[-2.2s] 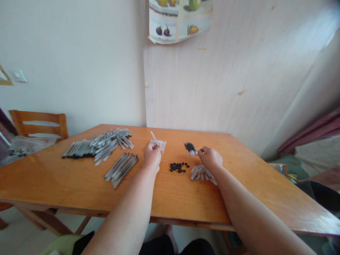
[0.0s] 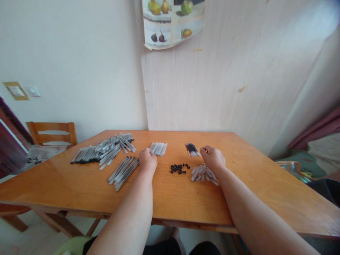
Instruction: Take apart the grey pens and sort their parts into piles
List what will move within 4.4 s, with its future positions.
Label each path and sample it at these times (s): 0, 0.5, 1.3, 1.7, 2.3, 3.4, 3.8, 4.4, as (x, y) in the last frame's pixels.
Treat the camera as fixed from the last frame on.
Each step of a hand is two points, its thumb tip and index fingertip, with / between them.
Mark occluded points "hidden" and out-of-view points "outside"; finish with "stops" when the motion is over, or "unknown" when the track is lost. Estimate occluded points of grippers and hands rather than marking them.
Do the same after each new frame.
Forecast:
grey pen: hidden hidden hidden hidden hidden (134, 167) (138, 170) (152, 171)
left hand: (151, 154)/(152, 152) (151, 155)/(151, 151) (150, 154)/(151, 152) (149, 154)/(152, 152) (153, 155)/(154, 153) (133, 175)/(131, 175) (134, 176)/(133, 177) (153, 169)/(155, 167)

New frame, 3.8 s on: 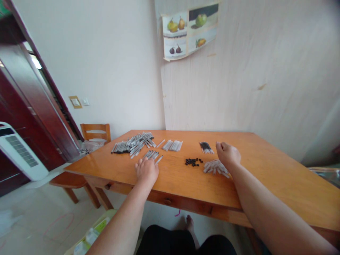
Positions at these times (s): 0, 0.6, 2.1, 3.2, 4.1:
grey pen: (158, 160) (170, 160) (176, 160) (175, 162) (177, 143)
translucent pen cap: hidden hidden (182, 168) (229, 164) (231, 162)
left hand: (156, 164)/(154, 165) (171, 158)/(173, 158) (180, 158)/(179, 160) (176, 158)/(175, 155) (180, 142)/(179, 142)
right hand: (217, 143)/(219, 151) (208, 142)/(210, 150) (183, 172)/(185, 177) (230, 162)/(229, 164) (232, 158)/(231, 162)

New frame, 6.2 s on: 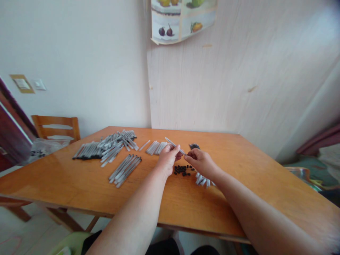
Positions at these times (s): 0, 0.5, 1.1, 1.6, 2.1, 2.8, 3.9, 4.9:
grey pen: (175, 146) (174, 147) (175, 147) (175, 149) (171, 148) (175, 150) (160, 147) (165, 142)
small black pen tip: (185, 155) (186, 155) (185, 155) (187, 156) (188, 167) hidden hidden hidden
black ink refill: hidden hidden hidden hidden hidden (185, 155) (204, 150) (202, 151)
left hand: (181, 145)/(178, 149) (180, 146)/(178, 149) (181, 145)/(178, 149) (179, 145)/(177, 149) (174, 144)/(174, 148) (179, 145)/(178, 149) (163, 144)/(164, 145) (168, 152)/(167, 151)
right hand: (186, 156)/(189, 161) (187, 155)/(189, 163) (186, 157)/(189, 159) (188, 157)/(189, 159) (190, 168)/(190, 167) (187, 157)/(188, 159) (210, 156)/(210, 158) (209, 156)/(208, 157)

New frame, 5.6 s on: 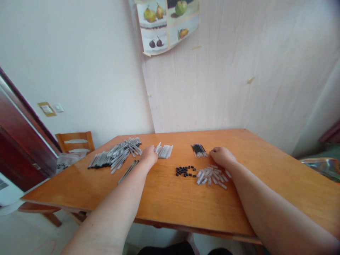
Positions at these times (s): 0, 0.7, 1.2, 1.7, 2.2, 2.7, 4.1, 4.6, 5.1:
grey pen: hidden hidden hidden hidden (138, 175) (143, 166) (174, 151) (180, 152) (179, 147)
translucent pen cap: hidden hidden hidden hidden hidden hidden hidden (187, 162) (187, 154)
small black pen tip: hidden hidden hidden hidden hidden hidden (181, 144) (172, 139) (168, 139)
left hand: (156, 153)/(155, 152) (146, 151)/(145, 152) (147, 155)/(147, 156) (147, 155)/(149, 156) (144, 158)/(144, 159) (142, 169)/(142, 170) (181, 150)/(181, 151) (178, 144)/(177, 145) (180, 146)/(180, 146)
right hand: (211, 153)/(212, 156) (211, 154)/(212, 156) (211, 153)/(212, 156) (211, 153)/(212, 156) (211, 151)/(212, 154) (210, 150)/(210, 153) (196, 147)/(198, 155) (188, 152)/(189, 161) (186, 157)/(192, 162)

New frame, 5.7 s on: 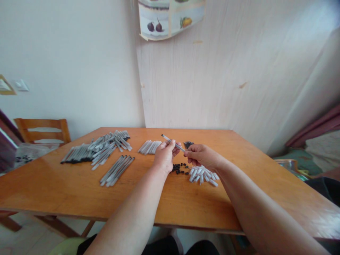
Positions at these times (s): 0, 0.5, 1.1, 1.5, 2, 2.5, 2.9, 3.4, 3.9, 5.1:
grey pen: (174, 144) (155, 140) (161, 141) (163, 144) (167, 144) (171, 144) (172, 143) (171, 144) stops
translucent pen cap: (183, 150) (191, 152) (207, 161) (206, 163) hidden hidden hidden hidden hidden hidden
small black pen tip: (162, 135) (143, 135) (152, 135) (158, 142) (166, 151) (181, 153) stops
left hand: (176, 140)/(175, 142) (157, 134)/(156, 140) (165, 139)/(164, 142) (161, 133)/(169, 139) (169, 143)/(168, 139) (175, 145)/(173, 141) (177, 145)/(174, 143) (176, 144)/(174, 145) stops
right hand: (183, 153)/(188, 158) (191, 152)/(193, 156) (211, 162)/(209, 163) (207, 159)/(205, 161) (202, 152)/(201, 154) (182, 152)/(180, 158) (182, 152)/(182, 157) (182, 152)/(184, 157) (182, 151)/(184, 159) (182, 154)/(184, 158)

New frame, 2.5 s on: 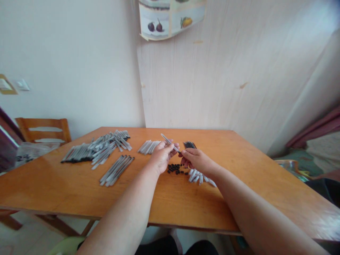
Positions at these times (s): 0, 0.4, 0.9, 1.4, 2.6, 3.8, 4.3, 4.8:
grey pen: (171, 144) (172, 143) (170, 144) (170, 144) (169, 145) (163, 147) (167, 148) (152, 143)
small black pen tip: (180, 153) (181, 153) (181, 151) (181, 152) (181, 153) (181, 166) hidden hidden
black ink refill: hidden hidden hidden hidden hidden hidden (179, 154) (178, 147)
left hand: (174, 145)/(172, 141) (176, 146)/(173, 143) (176, 144)/(173, 145) (176, 145)/(173, 145) (176, 146)/(172, 147) (168, 142)/(167, 146) (172, 144)/(170, 148) (158, 140)/(157, 143)
right hand: (181, 152)/(180, 158) (181, 152)/(182, 157) (181, 152)/(183, 157) (182, 151)/(183, 159) (182, 154)/(184, 158) (185, 167)/(184, 166) (182, 155)/(182, 158) (191, 151)/(191, 153)

